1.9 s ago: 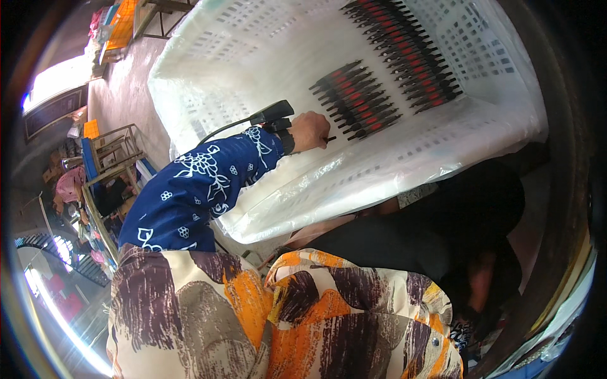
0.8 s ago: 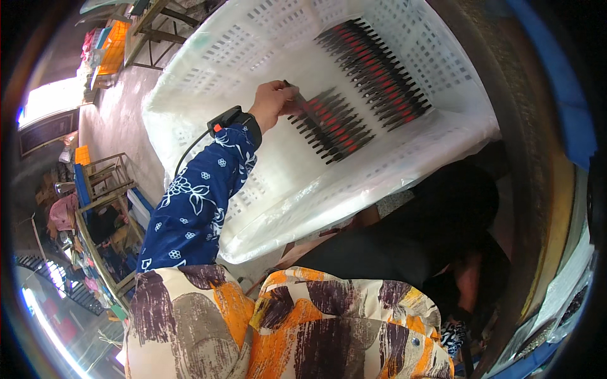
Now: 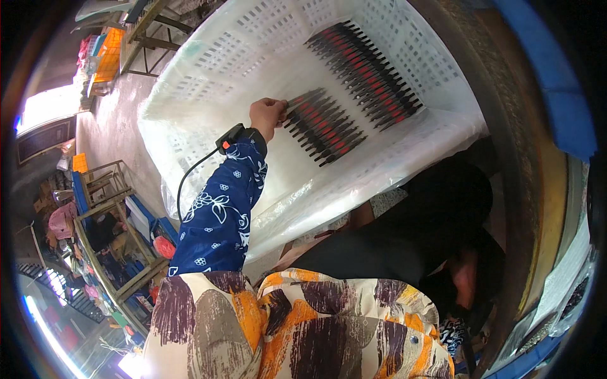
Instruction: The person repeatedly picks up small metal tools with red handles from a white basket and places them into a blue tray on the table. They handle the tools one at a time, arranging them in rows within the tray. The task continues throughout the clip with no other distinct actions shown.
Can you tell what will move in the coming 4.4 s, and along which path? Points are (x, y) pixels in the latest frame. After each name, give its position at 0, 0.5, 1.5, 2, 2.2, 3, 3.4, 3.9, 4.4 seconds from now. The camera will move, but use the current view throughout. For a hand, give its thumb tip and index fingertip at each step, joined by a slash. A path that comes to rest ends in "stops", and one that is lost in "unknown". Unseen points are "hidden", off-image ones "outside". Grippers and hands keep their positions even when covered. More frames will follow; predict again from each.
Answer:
left hand: (283, 101)/(283, 105) (295, 114)/(286, 99) (286, 119)/(276, 114) (287, 116)/(280, 109) (284, 117)/(274, 106) (295, 134)/(291, 130) (293, 137)/(289, 133) (308, 153)/(305, 147) (310, 156)/(306, 153)

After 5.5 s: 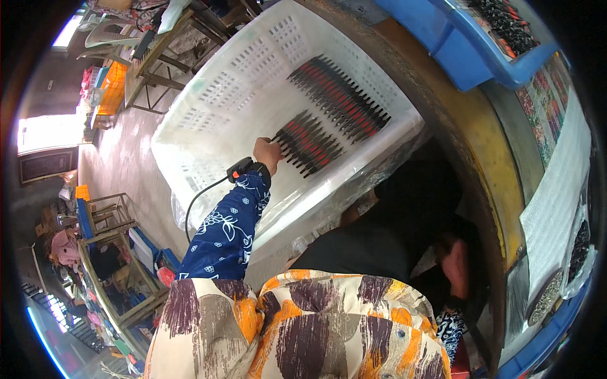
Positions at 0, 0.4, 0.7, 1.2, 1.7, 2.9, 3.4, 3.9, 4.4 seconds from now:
left hand: (275, 145)/(270, 140) (281, 156)/(277, 149) (282, 154)/(277, 148) (276, 110)/(281, 102) unknown
right hand: (439, 249)/(443, 241) (439, 247)/(441, 238) (440, 247)/(441, 236) (433, 240)/(437, 234) (426, 246)/(432, 236) (426, 275)/(432, 261) (444, 281)/(447, 266) (433, 283)/(437, 262) (436, 291)/(433, 267)

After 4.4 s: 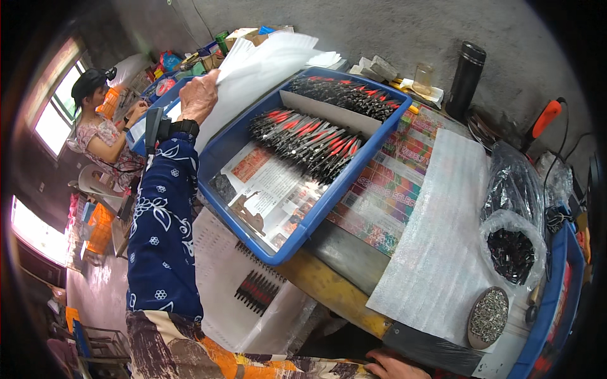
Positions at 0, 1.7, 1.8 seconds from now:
left hand: (214, 81)/(219, 73) (240, 106)/(228, 97) (237, 103)/(225, 90)
right hand: (379, 372)/(370, 357) outside/(383, 370) outside/(386, 372)

